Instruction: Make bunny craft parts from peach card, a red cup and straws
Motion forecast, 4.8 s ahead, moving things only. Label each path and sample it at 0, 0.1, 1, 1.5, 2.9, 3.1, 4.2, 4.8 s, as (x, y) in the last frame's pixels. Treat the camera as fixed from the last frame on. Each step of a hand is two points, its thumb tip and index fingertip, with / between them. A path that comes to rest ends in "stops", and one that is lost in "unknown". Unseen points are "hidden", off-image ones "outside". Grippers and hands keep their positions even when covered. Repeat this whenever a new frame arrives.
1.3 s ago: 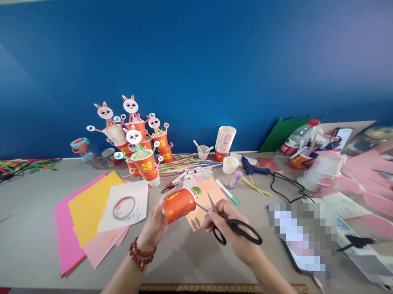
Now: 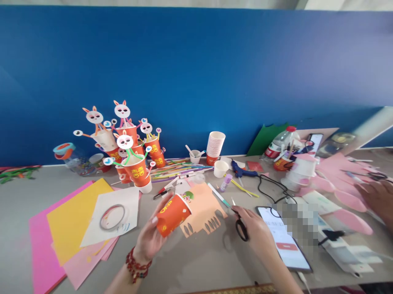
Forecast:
red paper cup: (173, 215) (174, 215) (172, 217) (172, 218) (183, 220) (187, 215) (177, 206) (168, 211)
black-handled scissors: (239, 220) (238, 221) (241, 211) stops
left hand: (158, 215)/(170, 194) (158, 213)/(171, 195) (155, 213)/(171, 197) (157, 218)/(172, 197) (182, 230)/(181, 201) (185, 233)/(184, 201) (179, 218)/(174, 194) (172, 224)/(165, 199)
right hand: (241, 219)/(232, 209) (244, 218)/(232, 209) (243, 209)/(242, 200) (244, 211)/(239, 206) (202, 216)/(193, 200) (194, 230)/(189, 203) (197, 208)/(195, 197) (203, 197)/(201, 199)

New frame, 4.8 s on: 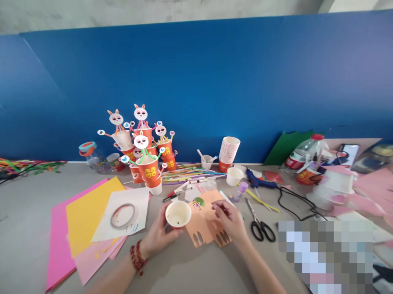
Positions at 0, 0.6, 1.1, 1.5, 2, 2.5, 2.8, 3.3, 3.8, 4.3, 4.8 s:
red paper cup: (178, 216) (170, 207) stops
white straw: hidden hidden hidden hidden hidden (188, 158) (211, 183) (199, 212) (196, 216) (191, 217) (194, 219)
left hand: (181, 230)/(175, 202) (173, 215)/(167, 194) (177, 233)/(181, 218) (212, 259)/(213, 252) (210, 254)/(213, 242) unknown
right hand: (215, 205)/(213, 207) (212, 209)/(210, 215) (210, 208)/(211, 216) (203, 198)/(201, 200) (181, 174)/(180, 169) (188, 160)/(187, 159) (204, 176)/(205, 177) (215, 199)/(212, 189) (200, 197)/(199, 201) (200, 186)/(199, 188) (197, 172)/(197, 168)

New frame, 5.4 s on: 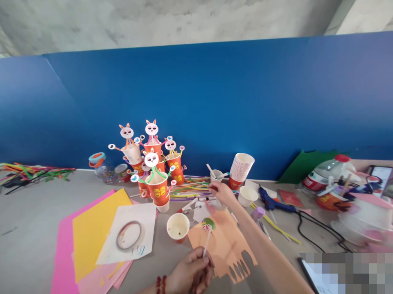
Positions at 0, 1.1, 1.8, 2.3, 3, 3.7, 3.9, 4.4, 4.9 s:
white straw: (206, 248) (206, 247) (205, 253) (202, 265) outside (217, 282) (216, 280) (218, 280) (221, 280)
bunch of yellow straws: hidden (185, 195) (208, 185) (202, 280) outside outside outside outside (221, 292)
left hand: (210, 256)/(211, 264) (209, 255)/(211, 264) (210, 255)/(210, 264) (208, 252)/(211, 270) outside (229, 281)/outside (228, 278)/outside (228, 281)/outside (230, 285)/outside
right hand: (209, 188)/(209, 188) (193, 196)/(192, 190) (213, 198)/(209, 199) (221, 282)/(220, 290) (226, 285)/(221, 275) (229, 269)/(226, 267) (228, 267)/(225, 267) (232, 255)/(227, 267) (232, 255)/(226, 259)

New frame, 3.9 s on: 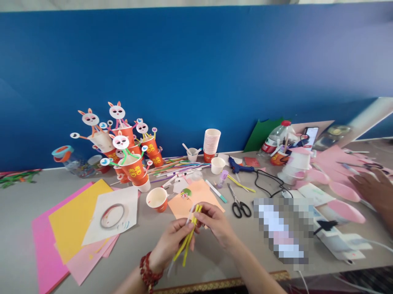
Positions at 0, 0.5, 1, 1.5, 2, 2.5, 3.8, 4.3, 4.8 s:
bunch of yellow straws: (188, 234) (188, 234) (190, 231) (188, 230) (186, 231) (187, 231) (186, 227) (184, 225) (187, 230)
white paper cup: hidden hidden hidden hidden hidden hidden (260, 172) (219, 159) hidden
left hand: (195, 221)/(198, 233) (195, 222)/(199, 235) (196, 224)/(198, 236) (194, 220)/(197, 233) (192, 219)/(197, 234) (192, 219)/(199, 235) (191, 218)/(191, 231) stops
right hand: (194, 213)/(194, 215) (198, 205)/(196, 215) (198, 205)/(195, 210) (195, 207)/(195, 212) (195, 205)/(190, 209) (193, 207)/(190, 211) (255, 164)/(265, 161) unknown

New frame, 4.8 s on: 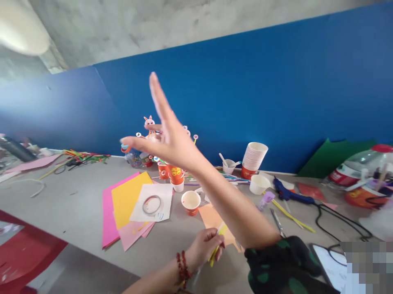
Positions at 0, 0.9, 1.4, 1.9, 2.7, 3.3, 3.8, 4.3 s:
white straw: (217, 237) (215, 227) (220, 231) (222, 232) stops
bunch of yellow straws: (218, 243) (214, 236) (220, 239) (222, 240) (221, 240) (225, 237) (226, 233) (227, 230)
left hand: (224, 233)/(222, 245) (220, 226)/(221, 240) (224, 232)/(224, 246) (228, 234)/(228, 251) (225, 232)/(225, 249) (231, 236)/(231, 251) (229, 237)/(229, 248) (226, 237)/(227, 250)
right hand: (140, 127)/(163, 60) (251, 215)/(253, 205) (231, 215)/(225, 210) (231, 215)/(226, 223) (233, 213)/(227, 220) (234, 209)/(230, 215) (234, 205)/(231, 211) (236, 204)/(233, 209)

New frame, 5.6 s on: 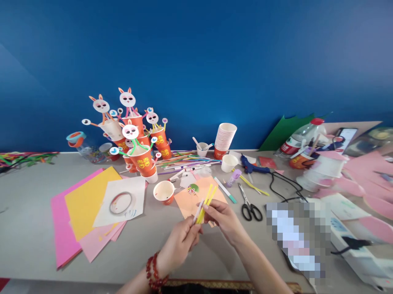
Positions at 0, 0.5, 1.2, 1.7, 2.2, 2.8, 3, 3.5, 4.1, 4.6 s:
black-handled scissors: (248, 206) (248, 206) (248, 206) (248, 206) (251, 208) (241, 225) (215, 235) (212, 237) stops
white straw: (195, 220) (182, 214) (186, 211) (181, 208) (184, 212) (180, 211) (181, 213) (183, 214) stops
bunch of yellow straws: (205, 204) (210, 205) (201, 234) (190, 228) (186, 235) (179, 234) stops
left hand: (201, 223)/(201, 234) (188, 212)/(192, 219) (197, 206)/(204, 212) (194, 207)/(197, 214) (198, 213)/(199, 221) (193, 216)/(194, 227) (194, 218)/(195, 230) (196, 221)/(197, 230) (198, 222)/(195, 236) (196, 222)/(195, 232)
right hand: (204, 205)/(199, 207) (210, 202)/(207, 202) (204, 234)/(195, 228) (236, 213)/(231, 210) (254, 210)/(259, 216) (247, 236)/(241, 231) (218, 250)/(222, 245) (211, 253)/(220, 249) (211, 256)/(227, 251) (212, 250)/(226, 248)

